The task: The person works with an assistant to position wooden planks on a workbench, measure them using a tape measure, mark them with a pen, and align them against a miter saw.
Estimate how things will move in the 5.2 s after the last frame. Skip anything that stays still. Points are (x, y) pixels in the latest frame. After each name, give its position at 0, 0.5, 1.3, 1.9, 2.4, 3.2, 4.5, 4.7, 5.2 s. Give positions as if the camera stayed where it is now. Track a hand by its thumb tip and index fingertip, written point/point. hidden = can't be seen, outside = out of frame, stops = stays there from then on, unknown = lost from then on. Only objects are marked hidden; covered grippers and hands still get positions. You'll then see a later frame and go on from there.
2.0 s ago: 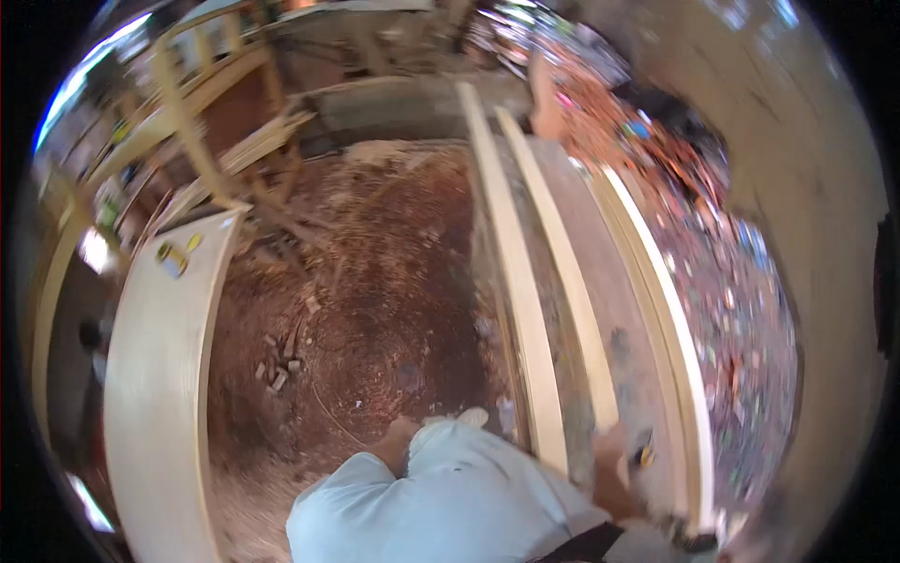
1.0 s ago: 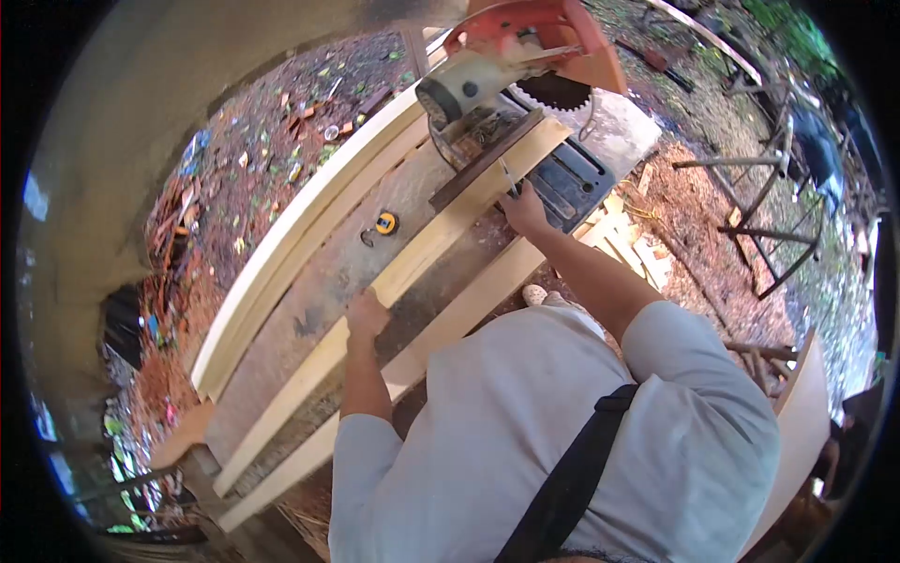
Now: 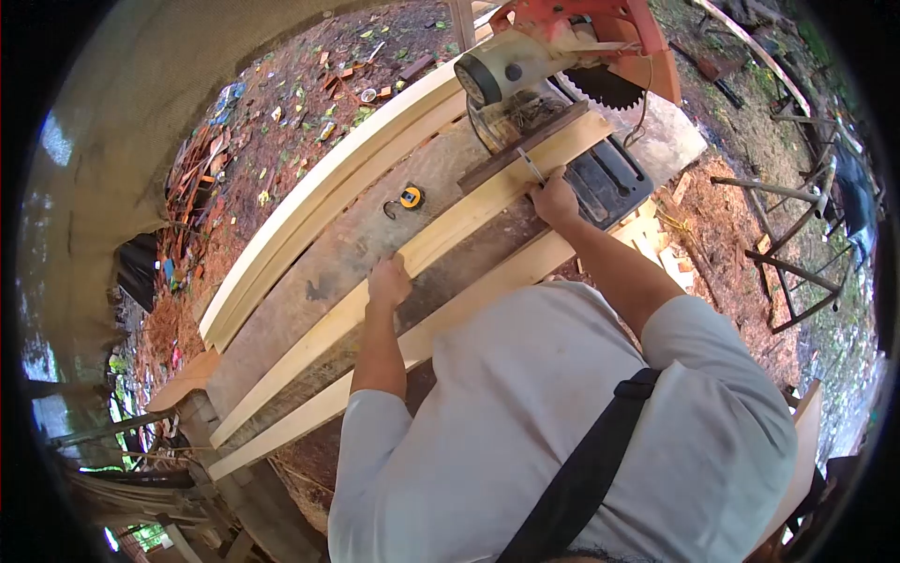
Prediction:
long yellowish wooden plank: (405, 260) (394, 271) (418, 254) (414, 248) (419, 247) (422, 248) (395, 291) (395, 293) (377, 290)
pen: (532, 166) (534, 167) outside (587, 3) outside (615, 31) (686, 178) (639, 146) (609, 130)
red miter saw: (579, 49) (579, 49) (583, 45) (590, 66) (592, 64) (592, 81) (571, 34) stops
left hand: (401, 270)/(401, 267) (418, 271)/(405, 261) (490, 224)/(465, 218) (494, 224)/(469, 217) (497, 222)/(470, 216) (495, 219)/(472, 215) (364, 299)/(363, 299) (373, 318)/(369, 317) (406, 389)/(405, 390)
right hand: (532, 185)/(568, 167) (536, 179)/(564, 164) (547, 14)/(568, 29) (579, 51)/(590, 66) (571, 40)/(589, 60) (594, 77)/(609, 94) (685, 171)/(689, 171) (639, 136)/(649, 132) (614, 126)/(618, 121)

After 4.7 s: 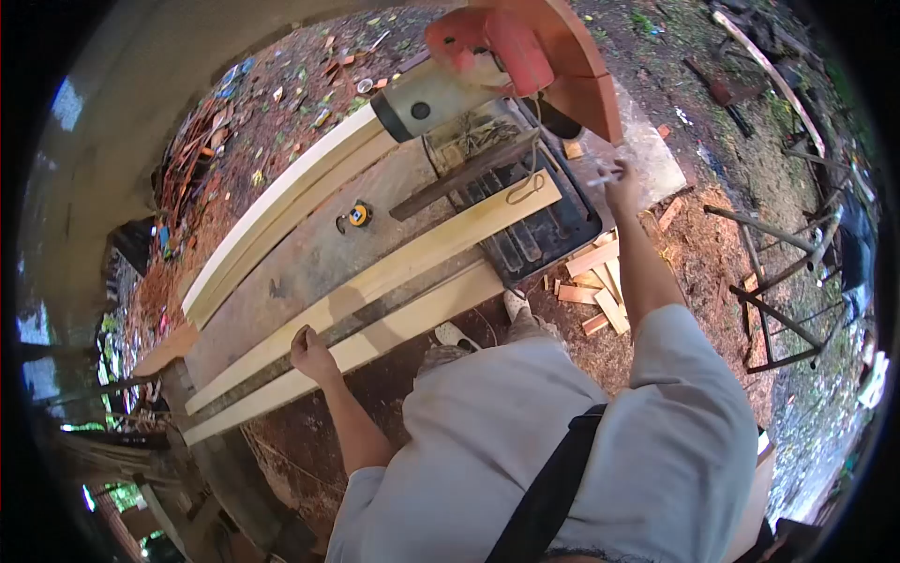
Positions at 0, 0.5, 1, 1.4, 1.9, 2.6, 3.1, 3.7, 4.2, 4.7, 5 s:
long yellowish wooden plank: (357, 291) (341, 287) (341, 287) (341, 287) (293, 302) (290, 316) (274, 315) (245, 342) (195, 382) (157, 435) (165, 461)
pen: (602, 179) (572, 158) hidden hidden hidden hidden (292, 341) (270, 391) (257, 459) (233, 494) (183, 499)
left hand: (308, 330)/(306, 327) (336, 392)/(336, 393) (415, 412)/(414, 416) (375, 415)/(376, 413) (399, 486)/(402, 484) (364, 461)/(369, 463) (367, 464)/(374, 467) (352, 481)/(360, 479) (219, 489)/(223, 472) (179, 524)/(174, 506) (179, 528)/(180, 510)
right hand: (603, 168)/(617, 164) (577, 154)/(584, 149) (591, 309)/(600, 320) (413, 370)/(419, 366) (264, 362)/(259, 353) (276, 332)/(268, 324) (284, 330)/(274, 323) (277, 400)/(271, 391) (263, 467)/(246, 451) (234, 497)/(207, 482) (174, 511)/(151, 479)

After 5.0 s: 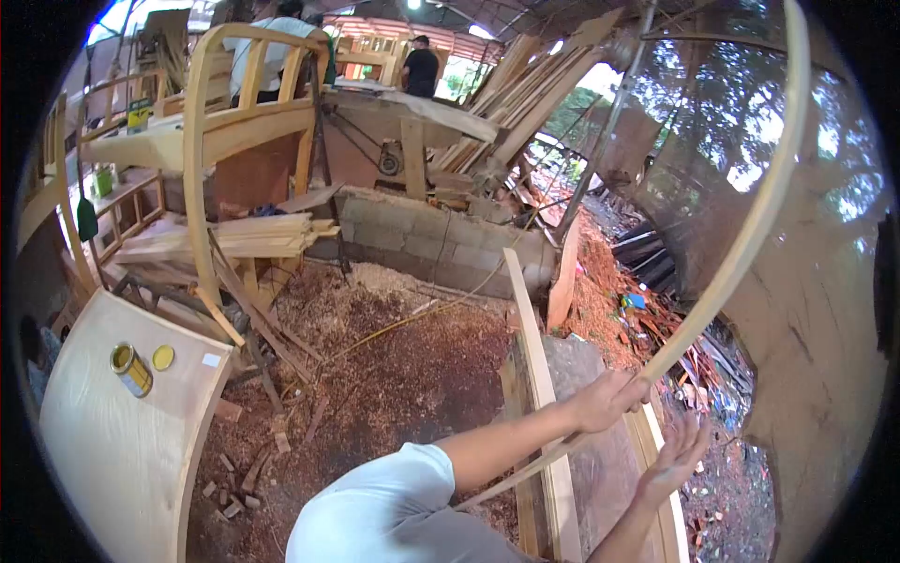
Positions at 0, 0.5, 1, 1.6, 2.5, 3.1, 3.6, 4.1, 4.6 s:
long yellowish wooden plank: (644, 377) (624, 506) (652, 501) outside (569, 549) (561, 526) (580, 507) stops
yellow tape measure: outside outside outside outside outside outside (635, 560) (599, 549) outside
pen: (667, 469) hidden hidden hidden hidden hidden hidden (592, 560) (597, 546)
left hand: (642, 377)/(639, 398) (618, 507)/(612, 494) (645, 473)/(649, 450) (577, 562)/(588, 546) (590, 551)/(597, 541) (598, 515)/(583, 502) (602, 538)/(588, 540) (596, 558)/(594, 553) (563, 389)/(561, 388)
right hand: (678, 433)/(707, 416) (736, 547)/(760, 518) unknown

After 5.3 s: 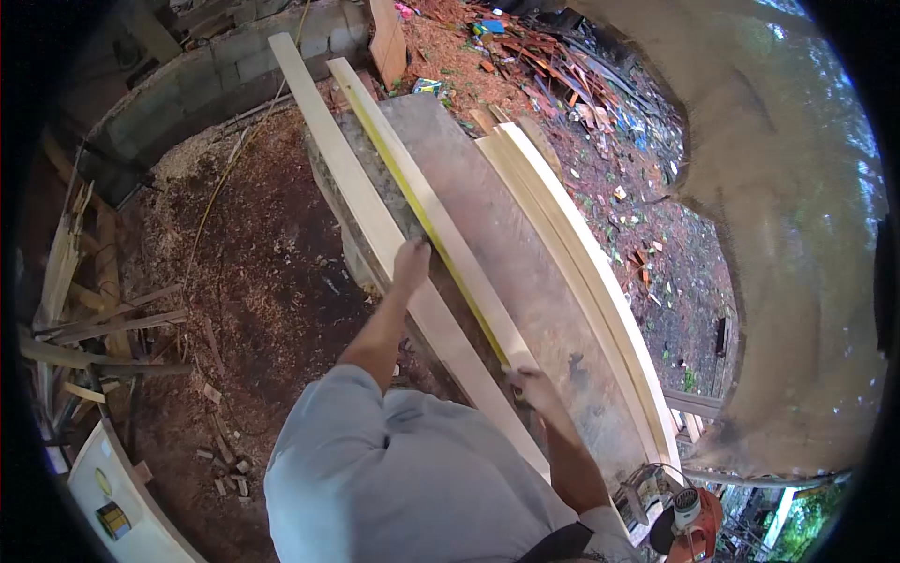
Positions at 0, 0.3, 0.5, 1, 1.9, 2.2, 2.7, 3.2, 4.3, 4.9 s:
long yellowish wooden plank: (495, 315) (495, 315) (495, 315) (495, 315) (495, 315) (533, 415) (529, 452) (561, 475) (614, 518) (614, 518)
yellow tape measure: (516, 387) (480, 320) (470, 303) (545, 374) outside outside outside stops
pen: (515, 370) (474, 295) (464, 269) (498, 345) (593, 539) (595, 550) (605, 560) (605, 552) (617, 538) (618, 530)
left hand: (425, 247)/(424, 247) (386, 328)/(383, 321) (321, 400)/(320, 394) (352, 395)/(355, 386) (591, 538)/(589, 532) (607, 488)/(603, 483) (595, 512)/(586, 501) (591, 529)/(595, 522) (588, 546)/(580, 541) (585, 547)/(579, 540)
right hand: (508, 373)/(508, 379) (473, 301)/(474, 307) (464, 281)/(467, 288) (493, 363)/(500, 365) (592, 541)/(598, 538) (591, 553)/(597, 552) (603, 561)/(606, 561) (610, 556)/(612, 556) (610, 536)/(607, 532) (606, 531)/(603, 529)

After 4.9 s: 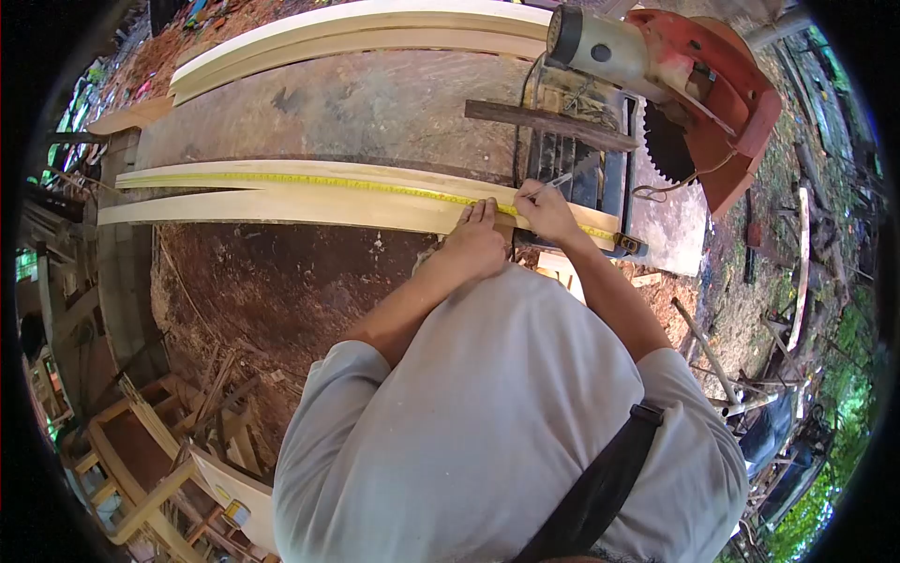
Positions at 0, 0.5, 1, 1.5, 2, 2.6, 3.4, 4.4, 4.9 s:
pen: (554, 183) (555, 180) (557, 180) (556, 180) (554, 180) (625, 240) (615, 231) (616, 224) (649, 255)
left hand: (497, 248)/(490, 242) (501, 248)/(492, 237) (502, 246)/(493, 232) (502, 246)/(495, 233) (505, 247)/(496, 233) (506, 247)/(497, 236) (394, 183)/(388, 196) (389, 173)/(392, 194) (294, 175)/(313, 171)
right hand: (519, 199)/(520, 199) (519, 198)/(520, 200) (520, 198)/(520, 199) (521, 198)/(522, 199) (519, 197)/(520, 199) (616, 227)/(628, 224) (609, 234)/(621, 236) (609, 237)/(617, 228) (629, 259)/(632, 254)

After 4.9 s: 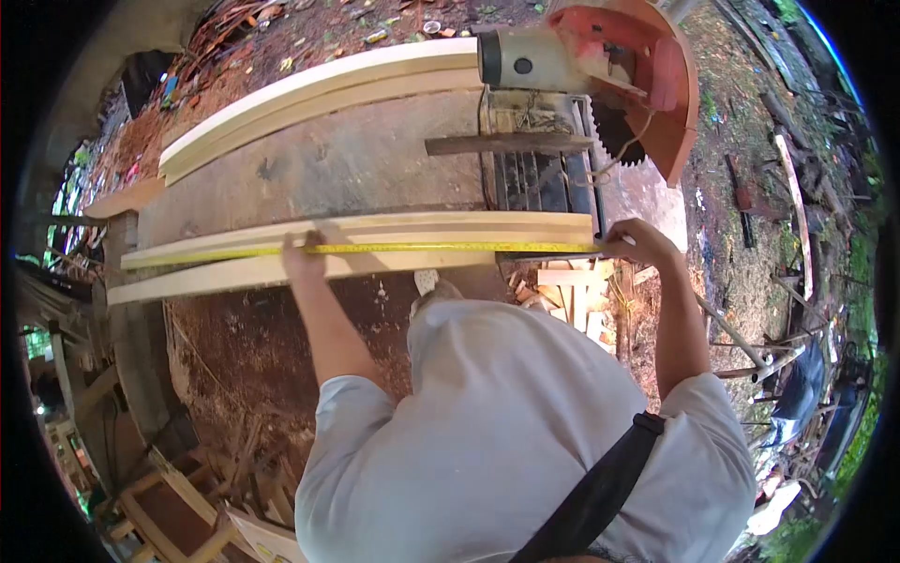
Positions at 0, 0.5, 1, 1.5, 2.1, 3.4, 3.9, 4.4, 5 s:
long yellowish wooden plank: (352, 229) (352, 229) (352, 229) (377, 245) (374, 252) (379, 204) (388, 197) (383, 194) (374, 186)
yellow tape measure: (612, 246) (484, 248) (398, 203) (369, 157) (357, 131) stops
pen: (626, 241) (494, 242) (407, 208) (513, 238) (605, 253) hidden hidden hidden hidden
red miter saw: (607, 73) (607, 73) (607, 73) (607, 73) (607, 73) (607, 73) (609, 77) (600, 117) (605, 123)
left hand: (287, 237)/(303, 231) (196, 229)/(198, 225) (283, 158)/(301, 151) (378, 156)/(376, 165) (309, 224)/(298, 226) (400, 175)/(377, 178) (438, 196)/(431, 167) (443, 188)/(429, 161) (442, 190)/(433, 167)
right hand: (606, 250)/(610, 245) (471, 247)/(485, 247) (381, 222)/(397, 202) (507, 196)/(509, 195) (594, 241)/(590, 248) (673, 219)/(678, 225) (591, 6)/(609, 13) (591, 90)/(606, 113) (596, 97)/(608, 115)

